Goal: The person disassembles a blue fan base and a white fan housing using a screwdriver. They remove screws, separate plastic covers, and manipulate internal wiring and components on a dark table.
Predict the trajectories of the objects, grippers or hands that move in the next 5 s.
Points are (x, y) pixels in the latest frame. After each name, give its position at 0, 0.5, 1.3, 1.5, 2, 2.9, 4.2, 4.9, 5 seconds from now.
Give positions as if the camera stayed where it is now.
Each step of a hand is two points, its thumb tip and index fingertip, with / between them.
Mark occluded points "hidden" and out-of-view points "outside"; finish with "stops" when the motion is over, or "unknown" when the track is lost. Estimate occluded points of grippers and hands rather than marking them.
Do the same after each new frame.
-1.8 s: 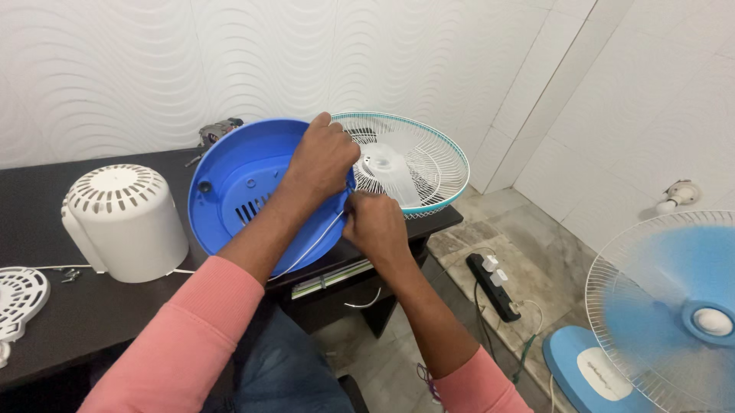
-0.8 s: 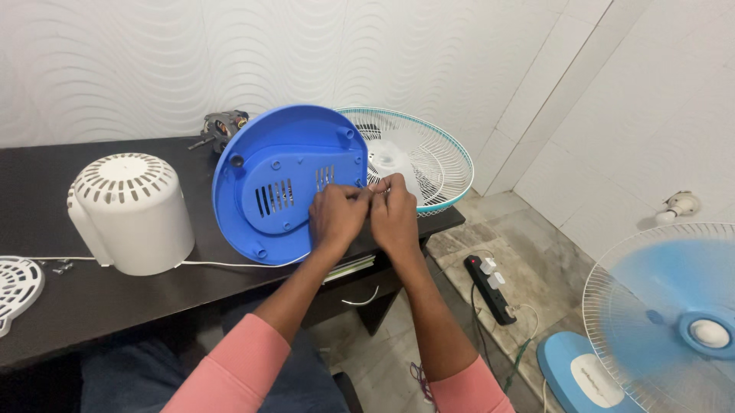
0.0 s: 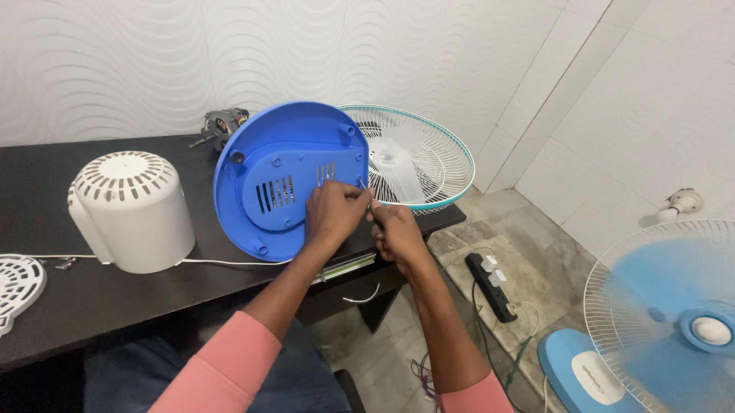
green-handled screwdriver: (371, 200) (376, 200) (377, 196) (371, 191) (372, 185) (370, 189) (361, 180) (365, 189) (373, 192)
left hand: (371, 191)/(364, 198) (356, 190)/(347, 186) (268, 182)/(254, 178) (267, 183)/(254, 179) (266, 183)/(253, 179) (263, 188)/(252, 181) (257, 190)/(249, 184) stops
right hand: (375, 202)/(372, 220) (383, 195)/(367, 207) (382, 188)/(361, 196) (373, 185)/(361, 194) (369, 182)/(373, 194) (364, 186)/(371, 183) (357, 208)/(358, 173) (368, 183)/(361, 194) (372, 182)/(363, 192)

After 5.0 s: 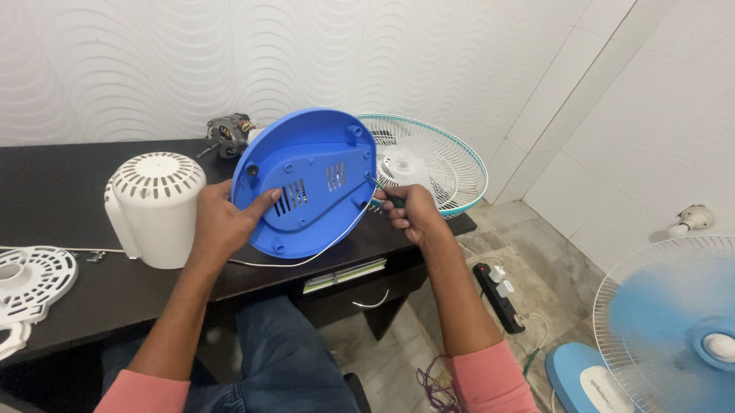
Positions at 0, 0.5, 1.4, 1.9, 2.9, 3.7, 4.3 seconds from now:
left hand: (277, 192)/(269, 185) (280, 191)/(273, 187) (276, 199)/(267, 195) (276, 213)/(272, 205) (283, 222)/(276, 203) stops

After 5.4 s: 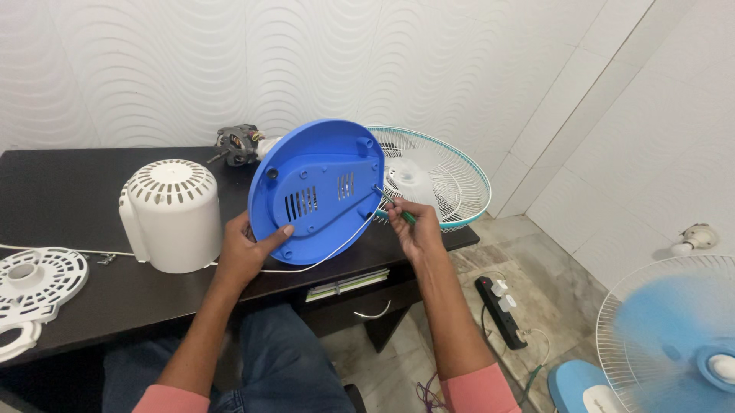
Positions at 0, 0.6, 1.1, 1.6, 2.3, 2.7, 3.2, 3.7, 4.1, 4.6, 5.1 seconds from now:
green-handled screwdriver: (399, 210) (384, 202) (381, 199) (386, 200) (384, 201) (390, 204) (385, 204) (378, 190) (385, 202) (382, 197) (372, 191)
right hand: (402, 203)/(396, 200) (391, 200)/(379, 208) (379, 208)/(383, 206) (391, 192)/(385, 209) (383, 204)/(385, 202) (384, 198)/(387, 198) (390, 199)/(374, 208) (373, 206)/(383, 210) (387, 197)/(378, 201) (391, 193)/(384, 197) (375, 208)/(375, 190)

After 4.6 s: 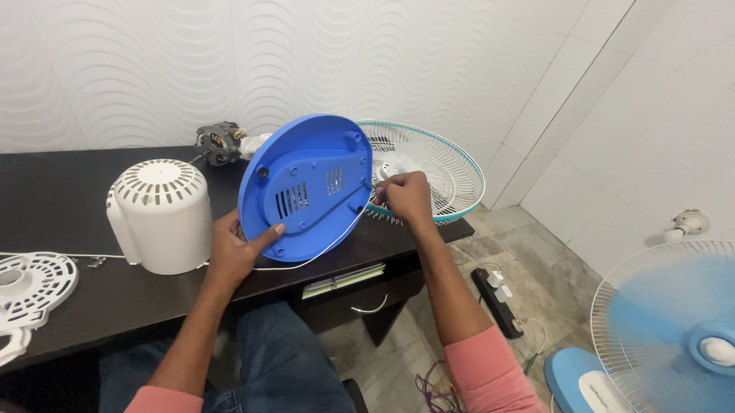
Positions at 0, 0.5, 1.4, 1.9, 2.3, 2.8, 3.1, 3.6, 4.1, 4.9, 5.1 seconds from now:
blue fan base: (305, 187) (302, 187) (300, 186) (308, 190) (302, 188) (285, 191) (297, 192) (284, 193) (272, 192) stops
green-handled screwdriver: (376, 192) (365, 186) (380, 219) (382, 205) (384, 205) (373, 204) (377, 203) (391, 212) (385, 214) (381, 213) (382, 209)
left hand: (280, 229)/(273, 209) (278, 227)/(269, 206) (265, 210)/(214, 180) (278, 217)/(215, 183) (262, 218)/(224, 191) (223, 211)/(196, 188) (252, 208)/(227, 180) (363, 183)/(365, 175) (339, 194)/(349, 174) stops
right hand: (384, 187)/(377, 192) (368, 204)/(367, 185) (376, 214)/(377, 230) (389, 196)/(380, 210) (385, 193)/(378, 193) (369, 197)/(366, 201) (371, 197)/(368, 199) (384, 203)/(384, 186) (376, 210)/(380, 204) (372, 209)/(375, 210) (373, 204)/(375, 207)

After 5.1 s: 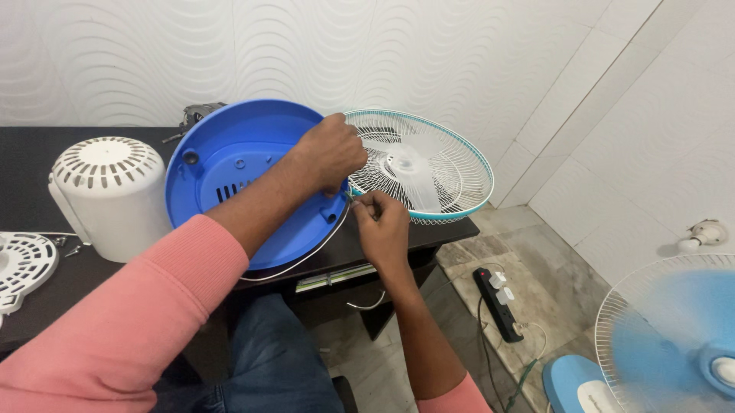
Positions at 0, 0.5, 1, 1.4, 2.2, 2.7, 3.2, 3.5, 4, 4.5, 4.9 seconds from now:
green-handled screwdriver: (365, 208) (355, 204) (359, 201) (354, 205) (347, 195) (354, 202) (359, 218) (358, 216) (354, 208) stops
left hand: (327, 192)/(337, 167) (327, 184)/(337, 172) (330, 185)/(336, 172) (326, 193)/(335, 174) (336, 177)/(336, 175) (335, 177)/(335, 177) (329, 182)/(333, 176) (332, 183)/(335, 177) (330, 183)/(335, 179) (326, 189)/(334, 177) (324, 194)/(334, 174)
right hand: (356, 202)/(358, 205) (358, 201)/(342, 210) (350, 198)/(357, 211) (357, 198)/(351, 219) (346, 203)/(349, 210) (348, 202)/(350, 200) (351, 208)/(343, 195) (355, 204)/(341, 200) (358, 203)/(340, 212) stops

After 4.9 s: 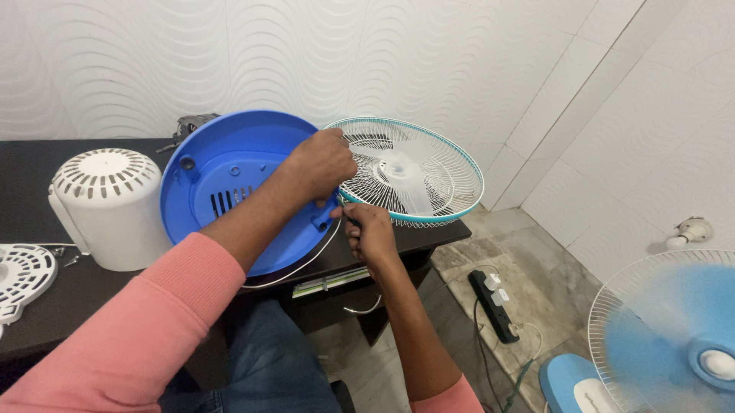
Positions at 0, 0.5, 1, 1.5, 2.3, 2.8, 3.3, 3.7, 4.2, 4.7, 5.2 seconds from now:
blue fan base: (247, 193) (247, 193) (245, 192) (249, 191) (247, 194) (253, 194) (261, 194) (256, 193) (262, 193) stops
green-handled screwdriver: (347, 215) (347, 219) (342, 213) (345, 212) (340, 204) (351, 214) (353, 211) (356, 222) (359, 213) (359, 202) (349, 196)
left hand: (318, 200)/(327, 180) (317, 199)/(327, 180) (317, 200)/(327, 181) (322, 195)/(329, 180) (323, 197)/(329, 183) (341, 211)/(342, 201) (345, 198)/(342, 207) (343, 195)/(343, 209) (340, 213)/(340, 212) (337, 235)/(337, 206) (340, 237)/(338, 212)
right hand: (351, 207)/(334, 217) (350, 211)/(334, 221) (345, 208)/(330, 219) (335, 208)/(343, 218) (333, 215)/(341, 217) (341, 210)/(347, 210) (342, 208)/(351, 205) (358, 212)/(346, 224) (366, 205)/(347, 217) (353, 200)/(359, 196) (353, 187)/(361, 206)

